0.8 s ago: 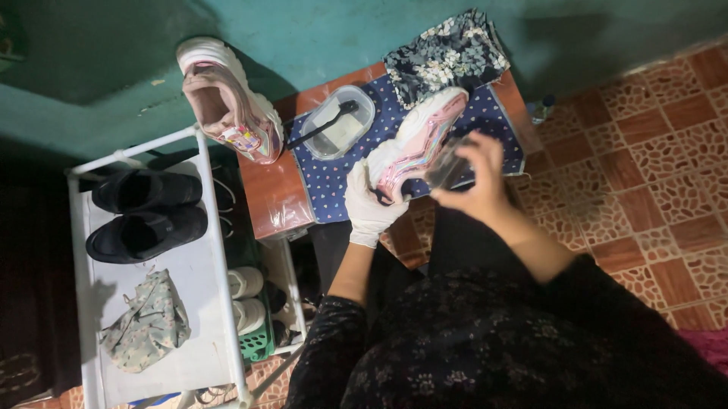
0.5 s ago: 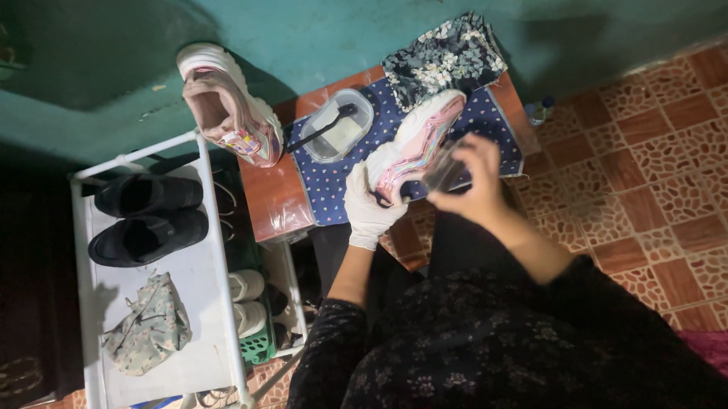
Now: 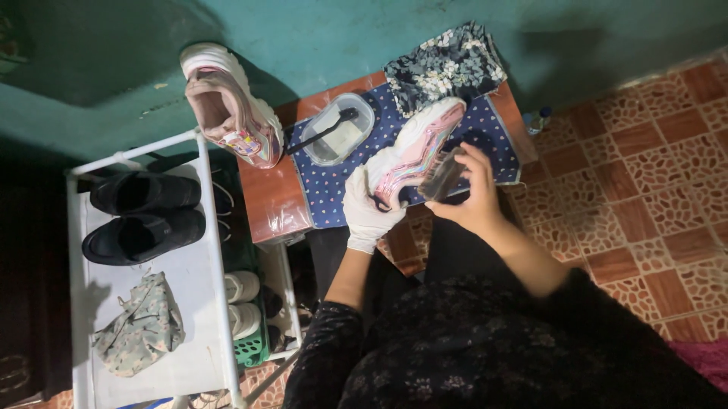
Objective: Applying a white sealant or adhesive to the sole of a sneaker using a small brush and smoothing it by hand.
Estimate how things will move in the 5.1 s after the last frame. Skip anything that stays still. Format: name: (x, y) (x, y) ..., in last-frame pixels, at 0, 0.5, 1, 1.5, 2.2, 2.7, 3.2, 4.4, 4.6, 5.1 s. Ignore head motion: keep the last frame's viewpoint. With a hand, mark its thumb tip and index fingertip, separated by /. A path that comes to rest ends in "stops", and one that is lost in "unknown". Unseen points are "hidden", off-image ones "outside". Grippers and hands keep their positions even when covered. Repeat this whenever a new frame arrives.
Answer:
dark shoe brush: (444, 175) (438, 183) (449, 164) (436, 173) (455, 152) (440, 161) (437, 164) (445, 150) (474, 130) (476, 118)
left hand: (407, 203)/(361, 169) (406, 205)/(361, 172) (402, 206)/(344, 171) (403, 207)/(346, 170) (403, 206)/(344, 170) (401, 205)/(339, 171) stops
right hand: (430, 202)/(462, 153) (424, 207)/(451, 159) (427, 196)/(459, 148) (424, 201)/(450, 152) (435, 180)/(469, 134) (424, 189)/(453, 142) (426, 185)/(454, 138) (428, 175)/(459, 128) (452, 154)/(497, 112) (446, 141)/(487, 101)

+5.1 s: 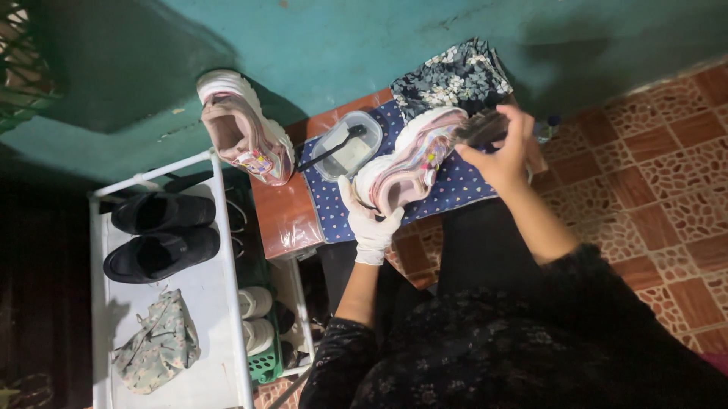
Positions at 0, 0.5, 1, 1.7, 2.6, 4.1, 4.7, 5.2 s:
pink and white sneaker: (411, 160) (409, 155) (410, 158) (406, 155) (410, 159) (421, 181) (378, 200) (368, 197)
dark shoe brush: (482, 130) (455, 156) (453, 152) (442, 163) (499, 114) (521, 151) (499, 158) (493, 156)
left hand: (403, 213)/(346, 185) (399, 206)/(336, 170) (401, 209)/(337, 173) (396, 205)/(335, 175) (397, 208)/(334, 172) (396, 224)/(346, 176) (368, 241)/(305, 205) (367, 242)/(297, 194)
right hand: (453, 153)/(492, 113) (441, 175)/(472, 129) (436, 170)/(472, 127) (421, 191)/(449, 150) (477, 126)/(519, 89) (539, 146)/(542, 133) (514, 152)/(517, 134) (499, 155)/(508, 135)

